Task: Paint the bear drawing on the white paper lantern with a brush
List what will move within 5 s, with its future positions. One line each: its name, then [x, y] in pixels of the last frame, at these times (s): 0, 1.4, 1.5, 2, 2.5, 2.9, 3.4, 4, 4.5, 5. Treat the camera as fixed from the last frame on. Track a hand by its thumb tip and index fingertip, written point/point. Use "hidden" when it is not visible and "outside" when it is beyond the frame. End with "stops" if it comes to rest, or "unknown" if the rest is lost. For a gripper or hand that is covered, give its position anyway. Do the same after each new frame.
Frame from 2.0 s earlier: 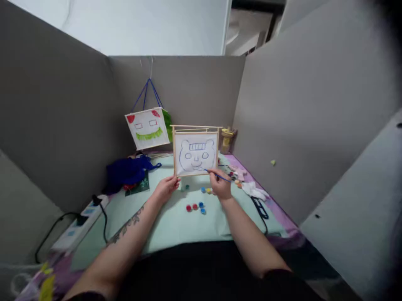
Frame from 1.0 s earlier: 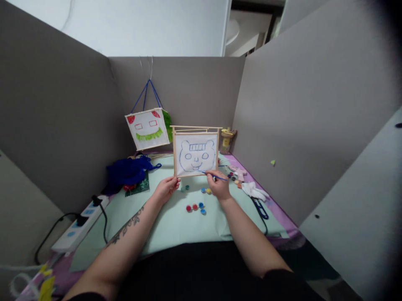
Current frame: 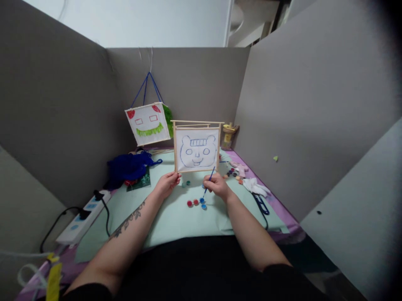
thin blue paintbrush: [209, 180] [222, 168] [220, 169] [218, 170] [215, 171] [221, 170] [206, 183] [207, 183] [215, 171] [213, 172]
right hand: [204, 182]/[206, 190] [218, 166]/[214, 168] [216, 167]/[213, 166] [212, 168]/[209, 167] [209, 170]/[206, 168] [218, 167]/[214, 172] [203, 186]/[206, 192] [202, 184]/[205, 192] [211, 170]/[207, 168] [210, 170]/[205, 169]

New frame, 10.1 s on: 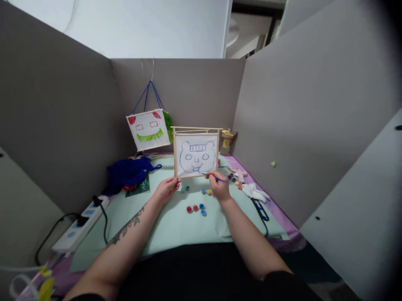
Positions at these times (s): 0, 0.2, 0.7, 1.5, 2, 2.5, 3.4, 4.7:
thin blue paintbrush: [214, 177] [213, 177] [222, 177] [211, 178] [213, 186] [209, 190] [214, 180] [227, 168]
right hand: [212, 176]/[206, 176] [210, 175]/[205, 176] [220, 175]/[214, 175] [208, 177]/[202, 175] [207, 181]/[209, 192] [201, 188]/[205, 198] [210, 177]/[206, 176] [234, 168]/[232, 168]

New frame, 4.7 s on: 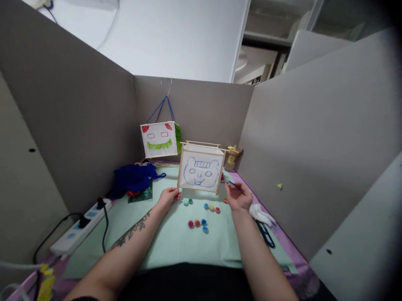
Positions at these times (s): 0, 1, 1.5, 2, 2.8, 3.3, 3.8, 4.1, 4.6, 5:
thin blue paintbrush: [233, 184] [239, 188] [243, 186] [245, 188] [234, 183] [223, 172] [215, 181] stops
left hand: [182, 191]/[180, 193] [168, 181]/[174, 181] unknown
right hand: [240, 185]/[238, 185] [249, 189]/[248, 190] [253, 188]/[252, 189] [251, 188]/[249, 189] [240, 186]/[239, 184] [222, 172]/[219, 169] [213, 181]/[209, 176] stops

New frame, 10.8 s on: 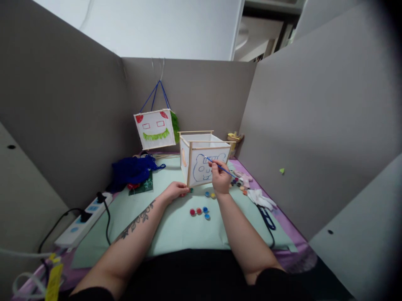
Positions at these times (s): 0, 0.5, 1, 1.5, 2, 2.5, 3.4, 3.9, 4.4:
paper lantern with blue bear drawing: [204, 161] [204, 160] [204, 160] [201, 156] [201, 155] [202, 157] [197, 154] stops
thin blue paintbrush: [219, 166] [218, 166] [218, 166] [231, 169] [233, 166] [234, 167] [230, 167] stops
left hand: [191, 190]/[190, 193] [191, 190]/[189, 193] [190, 190]/[190, 192] [188, 183]/[187, 187] [185, 180]/[182, 183] [186, 181]/[183, 184] [180, 175]/[178, 181] stops
right hand: [214, 164]/[213, 162] [214, 164]/[212, 162] [215, 165]/[213, 164] [229, 167]/[225, 165] [229, 164]/[226, 161] [231, 164]/[228, 162] [226, 164]/[223, 160] stops

